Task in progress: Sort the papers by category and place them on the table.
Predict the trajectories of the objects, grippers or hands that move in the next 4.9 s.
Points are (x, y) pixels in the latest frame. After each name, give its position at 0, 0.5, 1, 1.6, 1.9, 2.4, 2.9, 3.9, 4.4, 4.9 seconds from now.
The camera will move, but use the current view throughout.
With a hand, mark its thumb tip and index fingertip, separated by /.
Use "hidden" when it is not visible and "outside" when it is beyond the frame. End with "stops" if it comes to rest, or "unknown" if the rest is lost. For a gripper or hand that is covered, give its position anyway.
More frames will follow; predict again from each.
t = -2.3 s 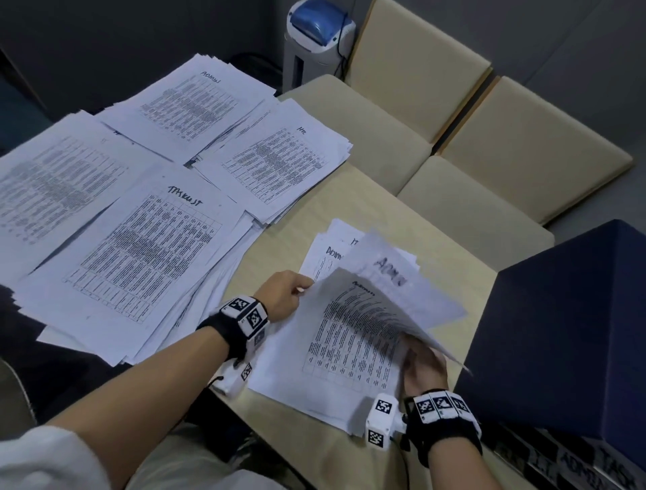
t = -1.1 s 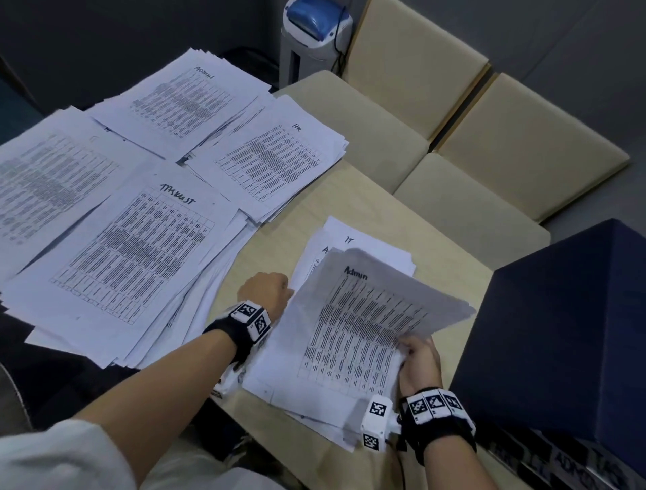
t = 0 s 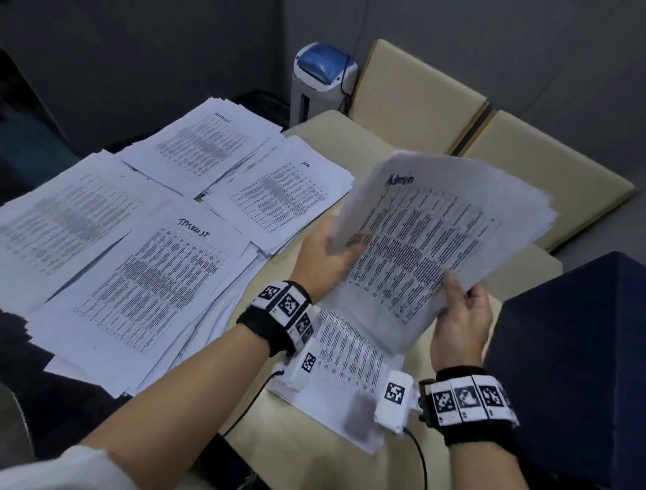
printed sheets labeled Admin: (419, 248) (332, 224) (172, 132) (206, 140) stops
printed sheets labeled IT: hidden hidden (351, 314) (351, 314) (351, 314) (351, 314) (351, 344) (355, 364) (353, 381) (353, 380)
left hand: (364, 244)/(353, 232) (259, 241)/(265, 241) (109, 135)/(116, 142) (150, 127)/(149, 118) (207, 158)/(204, 163) (313, 314)/(305, 308) (307, 312)/(296, 311) (287, 329)/(300, 322) (289, 313)/(283, 325) (285, 323)/(288, 325)
right hand: (445, 277)/(447, 267) (365, 268)/(351, 271) (243, 313)/(247, 303) (250, 317)/(251, 309) (292, 311)/(291, 309) (384, 368)/(401, 375) (396, 366)/(392, 380) (397, 381)/(399, 373) (396, 394)/(398, 385) (389, 370)/(390, 370)

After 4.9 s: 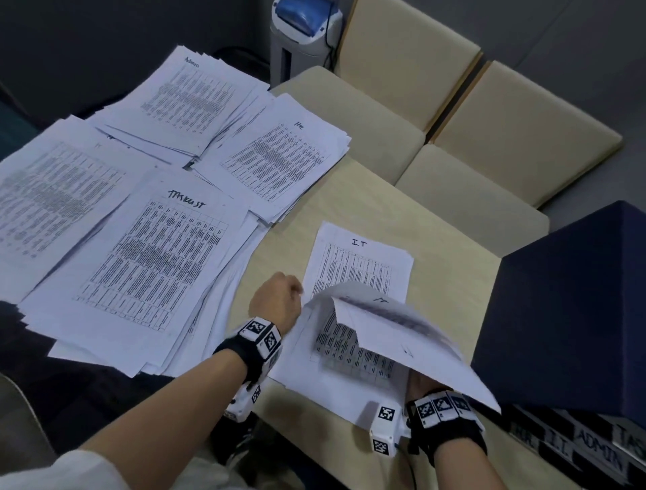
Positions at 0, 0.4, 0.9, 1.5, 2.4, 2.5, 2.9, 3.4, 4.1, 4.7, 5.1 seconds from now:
printed sheets labeled IT: (363, 341) (362, 340) (366, 327) (374, 304) (321, 193) (265, 178) (37, 203) (60, 193) stops
few printed sheets labeled HR: hidden hidden (325, 306) (325, 306) (325, 306) (325, 306) (325, 306) (325, 306) (348, 315) (380, 339) (366, 341)
left hand: (294, 292)/(297, 293) (299, 291)/(296, 296) (304, 301)/(321, 305) (305, 284)/(315, 268) (246, 211)/(247, 214) (188, 196)/(191, 195) outside (4, 159)/outside (319, 283)/(303, 269) (305, 277)/(300, 284) (305, 263)/(306, 264)
right hand: (399, 330)/(399, 330) (418, 342)/(420, 341) (402, 332)/(408, 324) (415, 317)/(416, 321) (361, 235)/(350, 243) (322, 249)/(310, 251) (252, 316)/(250, 311) (258, 317)/(257, 314) (393, 322)/(400, 320) (437, 353)/(435, 347) (422, 361)/(428, 359)

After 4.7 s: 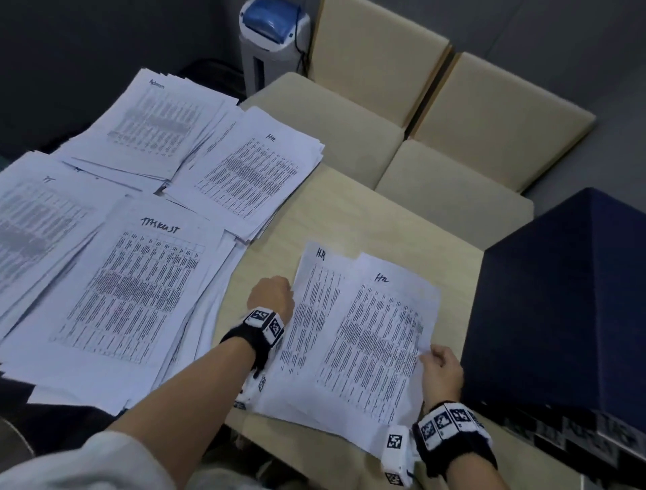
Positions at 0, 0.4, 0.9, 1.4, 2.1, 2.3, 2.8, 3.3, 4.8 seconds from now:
few printed sheets labeled HR: (365, 349) (351, 353) (351, 339) (348, 335) (362, 349) (359, 352) (371, 334) (345, 339) (241, 175)
left hand: (287, 292)/(283, 299) (284, 279)/(286, 279) (318, 294)/(323, 301) (314, 308)/(316, 282) (296, 313)/(277, 304) (297, 303)/(287, 311) (310, 276)/(286, 294) (302, 295)/(314, 295) (141, 176)/(130, 170)
right hand: (425, 355)/(423, 349) (410, 365)/(415, 363) (392, 331)/(395, 333) (397, 329)/(399, 328) (407, 352)/(410, 337) (412, 359)/(416, 350) (415, 350)/(428, 335) (398, 319)/(397, 323) (328, 331)/(326, 326)

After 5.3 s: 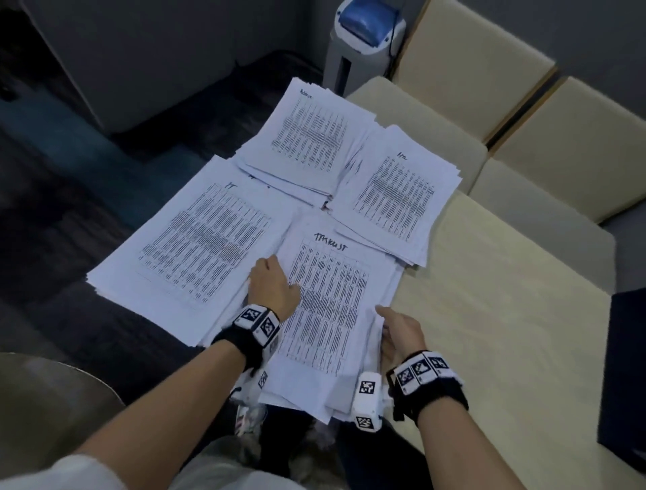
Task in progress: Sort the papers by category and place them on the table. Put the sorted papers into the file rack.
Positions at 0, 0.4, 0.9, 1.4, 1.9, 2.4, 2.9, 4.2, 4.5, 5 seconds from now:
paper stack labeled Task List: (323, 308) (345, 330) (494, 400) outside outside outside outside (583, 296) (617, 312) (590, 317)
left hand: (294, 280)/(273, 258) (310, 300)/(297, 279) (411, 362)/(394, 343) outside/(632, 342) outside (629, 266)/(593, 244) (540, 282)/(525, 247) (528, 264)/(520, 259) (532, 257)/(522, 240) (519, 286)/(522, 266)
right hand: (372, 304)/(380, 319) (375, 343)/(379, 337) (528, 418)/(536, 392) outside outside (626, 394)/(617, 402) outside (610, 348)/outside outside (609, 364)/(632, 361)

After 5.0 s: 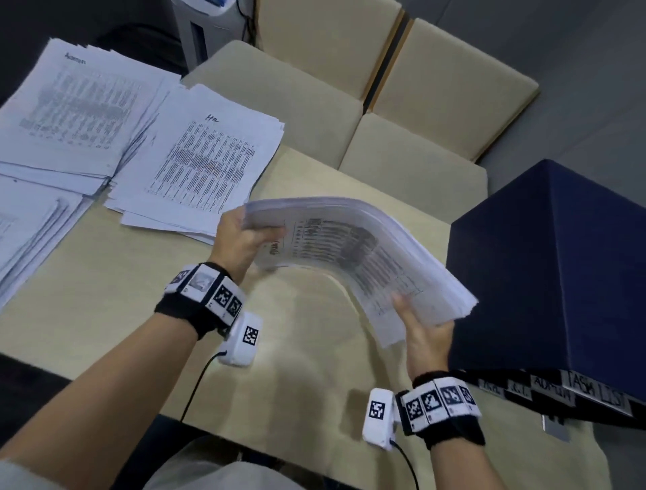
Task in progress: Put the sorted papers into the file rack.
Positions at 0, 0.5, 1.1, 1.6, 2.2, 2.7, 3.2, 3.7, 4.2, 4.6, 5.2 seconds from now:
paper stack labeled Task List: (351, 255) (340, 260) (409, 347) outside outside outside (640, 414) outside outside hidden hidden
left hand: (286, 238)/(285, 215) (285, 227)/(281, 228) (343, 290)/(338, 284) (449, 444)/(429, 471) (582, 451)/(566, 467) (393, 463)/(388, 478) (327, 450)/(321, 470) outside (511, 406)/(508, 425) (316, 477)/outside (212, 347)/(212, 355)
right hand: (394, 297)/(416, 288) (391, 304)/(389, 300) (486, 405)/(474, 375) outside outside outside (645, 417)/outside outside outside/(636, 489) (614, 400)/(609, 380) (368, 373)/(367, 374)

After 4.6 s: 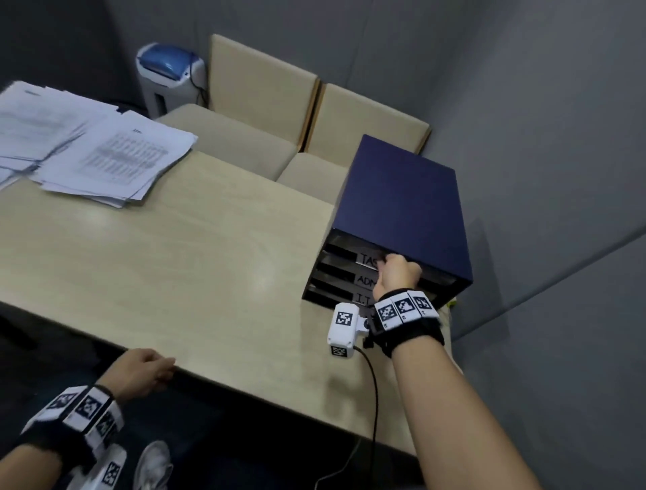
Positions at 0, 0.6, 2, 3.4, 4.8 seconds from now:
thick paper stack labeled HR: (121, 162) (121, 162) (137, 178) (109, 141) (128, 158)
left hand: (171, 363)/(164, 376) (94, 261)/(92, 266) (107, 165)/(90, 161) (61, 92)/(69, 96) (58, 99)/(74, 130)
right hand: (385, 261)/(391, 256) (219, 274)/(219, 275) (162, 167)/(171, 171) (134, 154)/(172, 149) (195, 154)/(197, 162)

